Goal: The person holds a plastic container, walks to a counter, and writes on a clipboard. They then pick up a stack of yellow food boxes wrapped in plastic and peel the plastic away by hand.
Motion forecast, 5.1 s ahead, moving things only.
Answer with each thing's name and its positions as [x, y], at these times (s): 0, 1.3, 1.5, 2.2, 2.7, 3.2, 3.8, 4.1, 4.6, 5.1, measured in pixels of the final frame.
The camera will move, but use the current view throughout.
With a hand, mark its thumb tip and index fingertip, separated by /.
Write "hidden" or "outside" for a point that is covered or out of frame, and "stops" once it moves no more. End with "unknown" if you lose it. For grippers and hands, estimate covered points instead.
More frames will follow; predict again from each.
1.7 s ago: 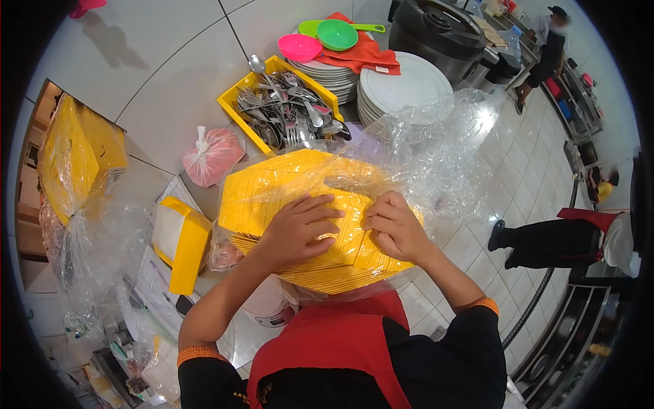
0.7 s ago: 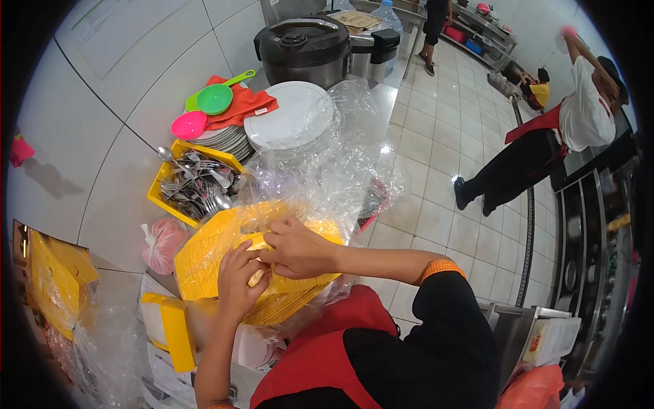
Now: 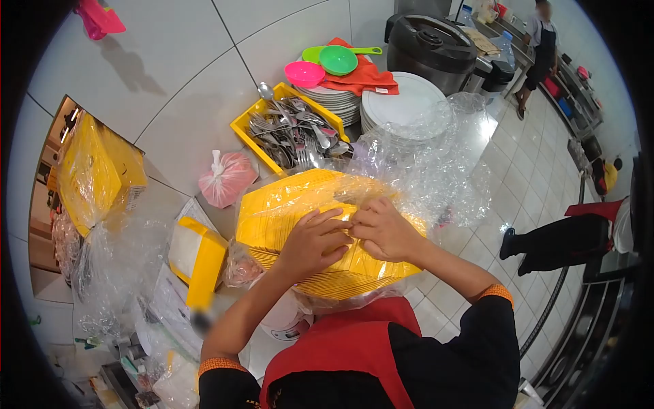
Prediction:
plastic-wrapped stack of yellow food boxes: [331, 233] [331, 232] [331, 232] [329, 232] [327, 232] [325, 232] [320, 231] stops
left hand: [344, 247]/[346, 239] [331, 246]/[333, 237] [332, 244]/[332, 238] [334, 241]/[333, 237] [334, 241]/[334, 236] [332, 240]/[323, 229] [327, 243]/[319, 227] [321, 245]/[321, 234] stops
right hand: [364, 238]/[359, 231] [372, 238]/[365, 232] [372, 237]/[364, 231] [367, 237]/[355, 226] [354, 236]/[339, 223] [345, 233]/[337, 222] [347, 236]/[341, 230] [355, 233]/[348, 226] [353, 233]/[341, 222] [347, 235]/[332, 222]

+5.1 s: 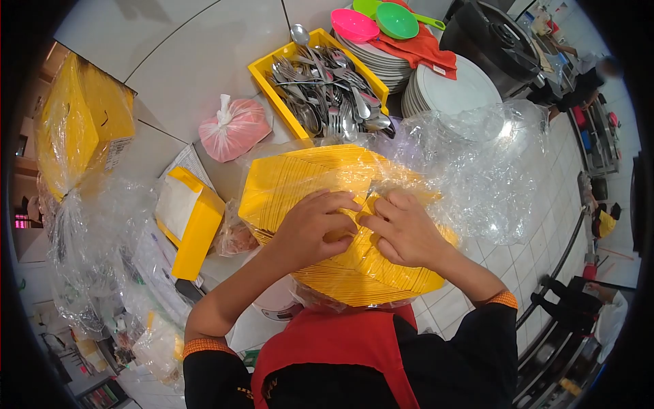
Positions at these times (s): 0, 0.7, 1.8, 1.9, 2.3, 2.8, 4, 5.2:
left hand: [347, 237]/[349, 231] [347, 237]/[345, 219] [343, 240]/[339, 224] [341, 239]/[338, 224] [338, 236]/[338, 222] [335, 236]/[340, 219] [337, 239]/[341, 216] [333, 250]/[346, 234]
right hand: [379, 236]/[365, 219] [371, 232]/[363, 220] [372, 234]/[366, 227] [373, 234]/[368, 227] [378, 232]/[371, 223] [376, 230]/[360, 213] [374, 225]/[363, 213] [365, 228]/[365, 221]

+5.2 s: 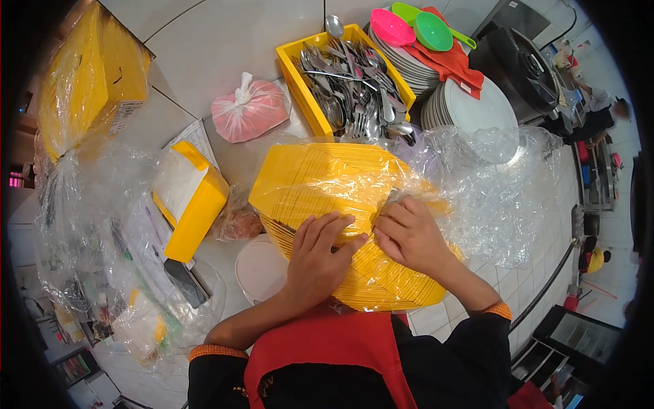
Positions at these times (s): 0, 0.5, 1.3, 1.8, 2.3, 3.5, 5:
left hand: [345, 251]/[362, 236] [344, 250]/[362, 235] [345, 247]/[358, 233] [343, 246]/[357, 234] [342, 248]/[352, 232] [343, 252]/[349, 231] [344, 255]/[334, 222]
right hand: [381, 232]/[383, 225] [382, 232]/[374, 219] [381, 230]/[374, 218] [382, 229]/[367, 214] [370, 227]/[364, 218] [360, 219]/[352, 208] [343, 208]/[338, 200]

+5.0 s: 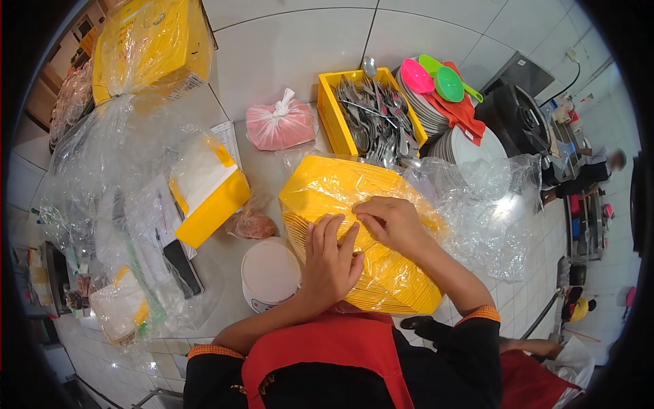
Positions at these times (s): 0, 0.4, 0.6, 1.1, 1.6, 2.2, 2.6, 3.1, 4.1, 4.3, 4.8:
plastic-wrapped stack of yellow food boxes: [364, 232] [363, 231] [362, 230] [362, 230] [359, 227] [358, 227] [359, 228] [358, 229] [355, 229] [356, 231] [351, 227]
left hand: [358, 256]/[355, 224] [359, 255]/[356, 224] [359, 256]/[355, 224] [362, 253]/[356, 221] [361, 254]/[354, 222] [361, 254]/[354, 221] [360, 253]/[354, 219] [359, 251]/[346, 221] [357, 250]/[344, 219] [352, 245]/[331, 216] [351, 242]/[326, 214]
right hand: [364, 214]/[360, 207] [363, 213]/[358, 203] [363, 215]/[357, 205] [355, 209]/[352, 200] [350, 203]/[347, 196] [350, 203]/[344, 196] [344, 202]/[342, 196] [337, 196]/[335, 190] [331, 197]/[324, 188] [326, 192]/[324, 186] [317, 187]/[315, 180]

